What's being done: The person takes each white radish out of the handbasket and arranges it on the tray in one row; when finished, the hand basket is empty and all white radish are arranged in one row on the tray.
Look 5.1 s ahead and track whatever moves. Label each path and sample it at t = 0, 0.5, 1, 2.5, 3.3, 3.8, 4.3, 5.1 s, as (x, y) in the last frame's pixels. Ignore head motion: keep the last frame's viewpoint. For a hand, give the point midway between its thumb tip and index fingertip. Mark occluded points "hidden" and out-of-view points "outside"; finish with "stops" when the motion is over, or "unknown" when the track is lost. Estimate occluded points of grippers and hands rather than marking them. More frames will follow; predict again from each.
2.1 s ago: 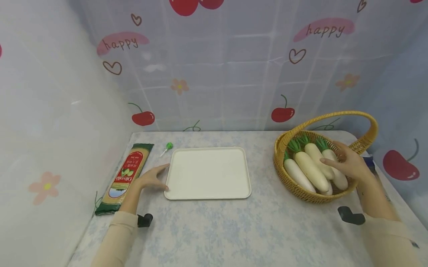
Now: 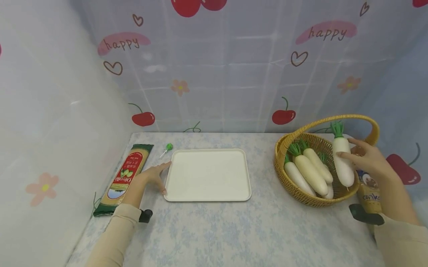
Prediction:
white radish with green leaves: (343, 160) (343, 173) (332, 187) (299, 200) (277, 198) (265, 194) (254, 190) (240, 179)
right hand: (346, 145) (350, 160) (339, 171) (299, 183) (278, 182) (266, 179) (254, 176) (240, 165)

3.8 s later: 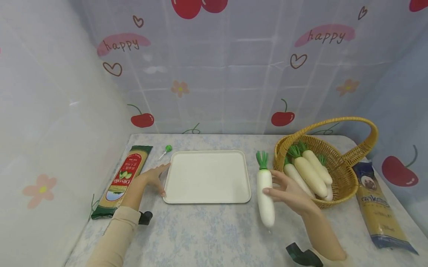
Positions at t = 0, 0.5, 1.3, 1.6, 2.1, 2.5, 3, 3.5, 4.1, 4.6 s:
white radish with green leaves: (265, 196) (254, 192) (240, 181) (234, 176) (224, 170) (217, 169) (208, 170) (199, 173) (184, 175) (182, 179)
right hand: (266, 180) (254, 177) (239, 166) (234, 161) (224, 157) (217, 157) (210, 160) (201, 161) (186, 165) (184, 168)

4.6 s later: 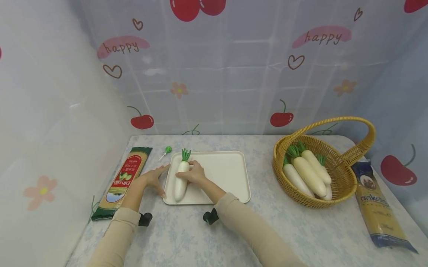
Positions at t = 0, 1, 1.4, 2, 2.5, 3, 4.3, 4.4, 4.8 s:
white radish with green leaves: (181, 179) (172, 182) (173, 183) (177, 182) stops
right hand: (184, 169) (183, 171) (179, 172) (181, 173) (185, 174) (204, 172) (267, 171) (273, 169) (293, 162)

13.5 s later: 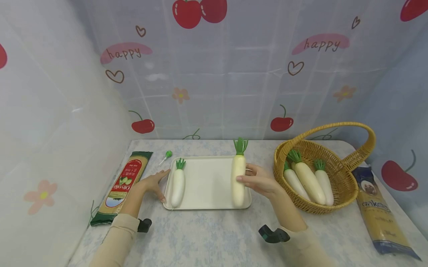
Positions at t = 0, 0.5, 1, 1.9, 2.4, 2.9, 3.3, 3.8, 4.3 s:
cream-colored radish with green leaves: (239, 180) (226, 178) (215, 177) (199, 182) (194, 184) (191, 186) stops
right hand: (239, 171) (227, 171) (216, 172) (199, 177) (196, 179) stops

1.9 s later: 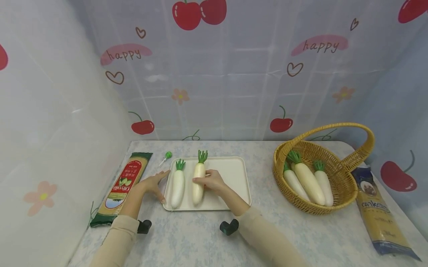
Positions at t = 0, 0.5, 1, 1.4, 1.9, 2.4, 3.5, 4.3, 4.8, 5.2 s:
cream-colored radish with green leaves: (199, 183) (194, 185) (191, 187) stops
right hand: (199, 177) (195, 180) (193, 182) (193, 181) (194, 181) (194, 182) (218, 183) (266, 178) (295, 173) (314, 171)

